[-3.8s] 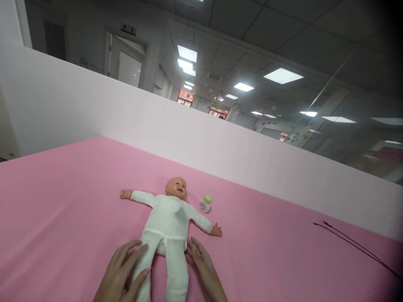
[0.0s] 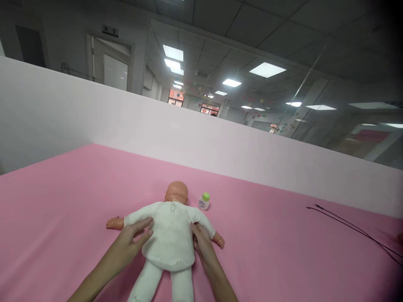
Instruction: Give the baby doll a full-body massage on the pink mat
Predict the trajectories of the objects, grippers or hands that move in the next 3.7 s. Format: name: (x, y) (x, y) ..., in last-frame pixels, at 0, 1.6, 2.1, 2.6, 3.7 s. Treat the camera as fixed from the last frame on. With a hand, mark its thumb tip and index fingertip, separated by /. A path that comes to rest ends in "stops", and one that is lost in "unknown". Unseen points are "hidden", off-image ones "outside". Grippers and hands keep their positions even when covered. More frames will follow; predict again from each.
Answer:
left hand: (154, 229)/(156, 218) (201, 185)/(210, 195) unknown
right hand: (191, 222)/(187, 222) (210, 204)/(207, 192) (189, 207)/(191, 190) (179, 206)/(185, 191) (177, 241)/(180, 224)

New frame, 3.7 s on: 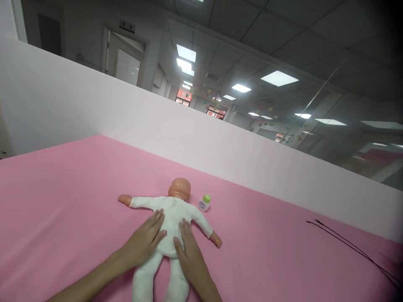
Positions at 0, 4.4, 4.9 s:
right hand: (176, 238)/(180, 222) (181, 227)/(173, 227) (180, 241)/(171, 242)

